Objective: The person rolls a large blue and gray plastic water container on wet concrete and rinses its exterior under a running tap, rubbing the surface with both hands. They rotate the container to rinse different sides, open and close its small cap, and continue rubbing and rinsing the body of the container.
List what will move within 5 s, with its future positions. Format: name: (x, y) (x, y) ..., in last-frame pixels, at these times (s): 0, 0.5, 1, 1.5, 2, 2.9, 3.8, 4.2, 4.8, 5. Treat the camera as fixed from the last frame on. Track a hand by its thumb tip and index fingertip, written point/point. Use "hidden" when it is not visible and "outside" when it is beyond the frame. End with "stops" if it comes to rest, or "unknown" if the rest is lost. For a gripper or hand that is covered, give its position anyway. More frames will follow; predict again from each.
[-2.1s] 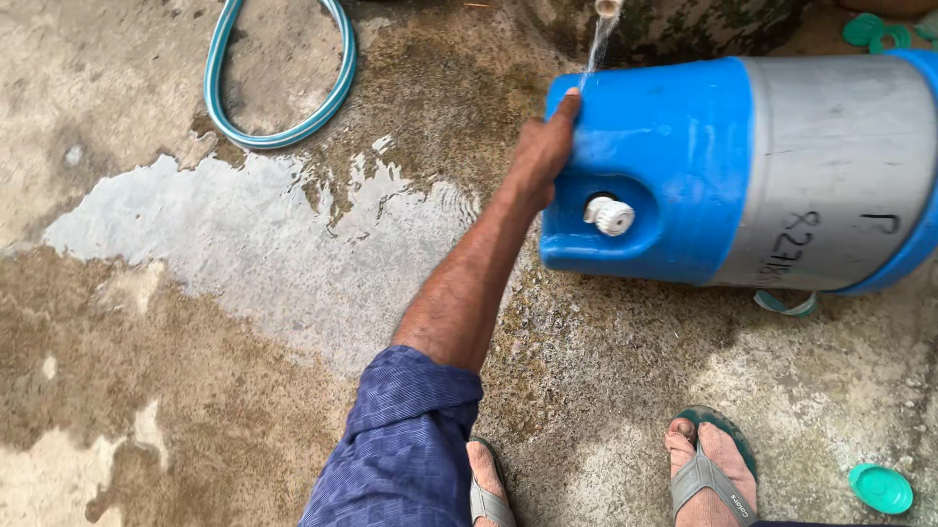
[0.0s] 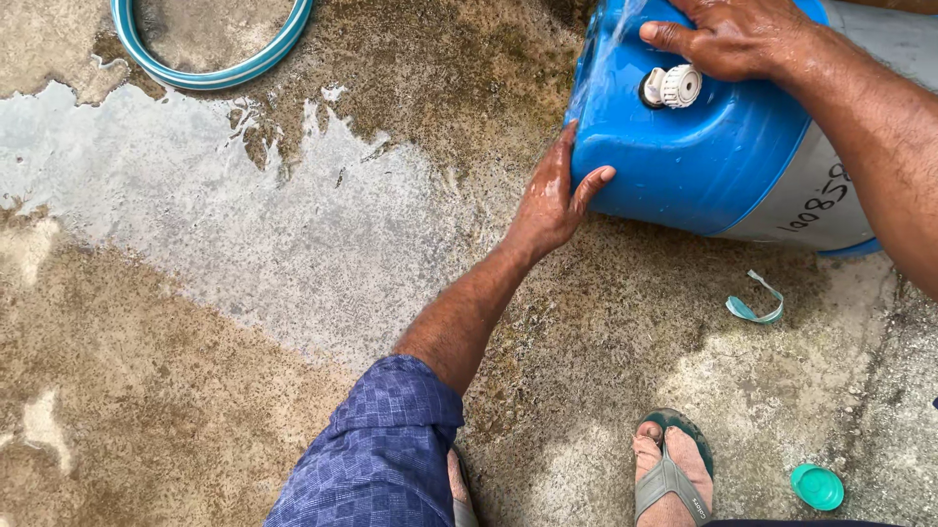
large blue and gray plastic water container: (777, 117) (781, 117) (785, 135) (770, 173) (770, 205) (759, 243) (713, 163) (709, 179) (703, 175) (705, 183)
left hand: (611, 169)/(569, 120) (599, 89)/(588, 96) (595, 96)/(581, 103) (604, 49)/(592, 66) (565, 59)/(580, 90) (557, 107)/(573, 145) (531, 79)/(535, 89) (539, 125)/(508, 115) (521, 115)/(508, 96) (523, 122)/(510, 100)
right hand: (643, 35)/outside (645, 29)/outside (640, 64)/outside (632, 154)/(639, 68) (637, 159)/(631, 90) outside/(883, 99) outside/(842, 94) (908, 76)/(834, 98) (507, 46)/(513, 34) (525, 33)/(532, 40)

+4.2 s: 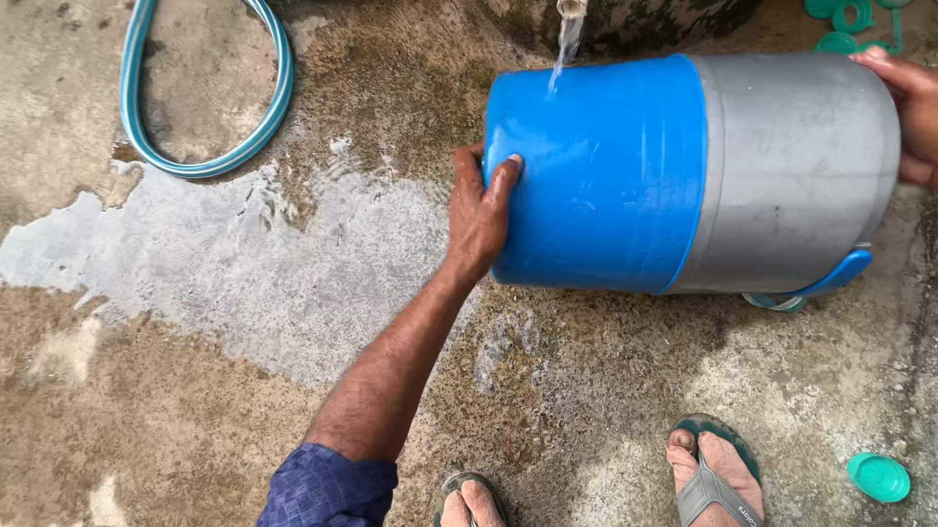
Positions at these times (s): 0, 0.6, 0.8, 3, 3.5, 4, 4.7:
large blue and gray plastic water container: (693, 176) (686, 174) (690, 181) (675, 147) (682, 144) (678, 146) (668, 158)
left hand: (510, 158)/(484, 149) (492, 151)/(480, 134) (494, 159)/(481, 138) (621, 287)/(687, 254) (550, 108)/(511, 52) (476, 76)/(506, 91) (480, 94)/(486, 122)
right hand: (879, 37)/(811, 70) (471, 88)/(477, 72) (487, 70)/(499, 73) unknown

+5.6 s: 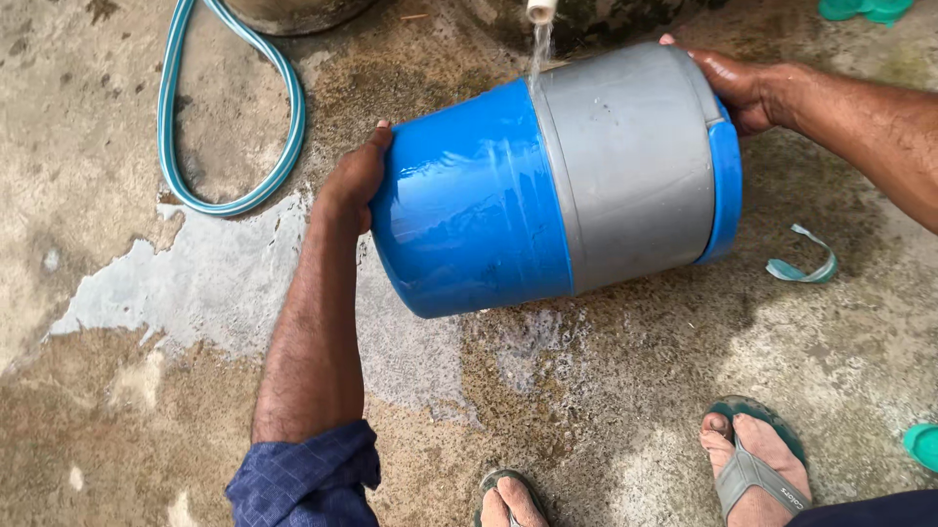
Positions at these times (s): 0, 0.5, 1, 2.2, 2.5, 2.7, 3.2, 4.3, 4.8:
large blue and gray plastic water container: (554, 183) (547, 150) (531, 134) (530, 125) (524, 128) (522, 130) (520, 130) (519, 103) (512, 109)
left hand: (381, 122)/(403, 152) (416, 71)/(387, 64) (585, 147)/(551, 74) (377, 94)/(350, 84) (376, 96)/(346, 87) (373, 99)/(344, 89) (371, 102)/(343, 95) (400, 180)/(388, 166) (382, 173)/(397, 179)
right hand: (663, 31)/(631, 102) (591, 49)/(595, 24) (575, 25)/(584, 25) (569, 126)/(561, 39) unknown

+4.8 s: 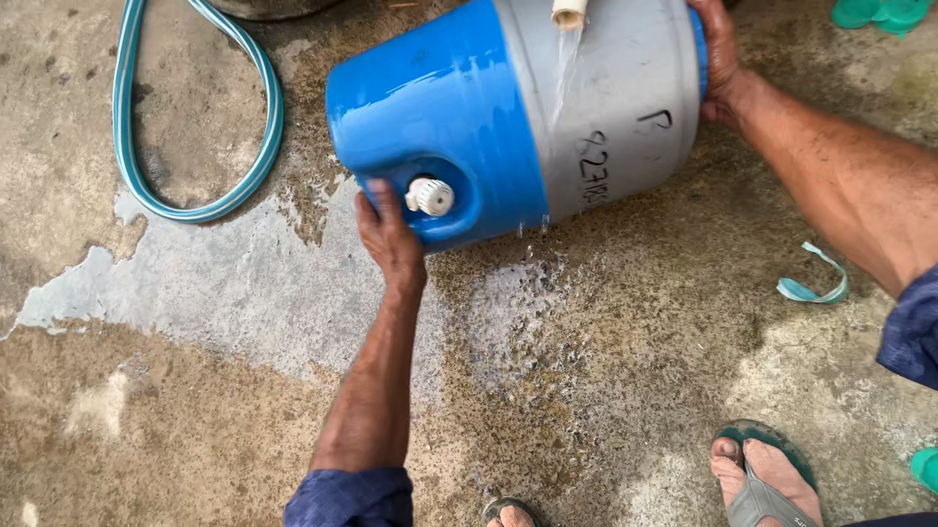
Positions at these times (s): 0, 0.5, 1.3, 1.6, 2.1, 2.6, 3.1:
large blue and gray plastic water container: (516, 114) (512, 176) (497, 176) (483, 171) (473, 157) (472, 152) (481, 158)
left hand: (372, 181)/(387, 185) (342, 147)/(355, 152) (390, 95)/(342, 83) (502, 105)/(439, 68) (452, 59)/(442, 49) (450, 50)/(448, 27) (457, 68)/(449, 41)
right hand: outside/(617, 10) (683, 60)/(645, 91) (651, 80)/(644, 163) (682, 22)/(684, 25) (489, 72)/(497, 20) (542, 256)/(497, 223) (513, 181)/(502, 89)

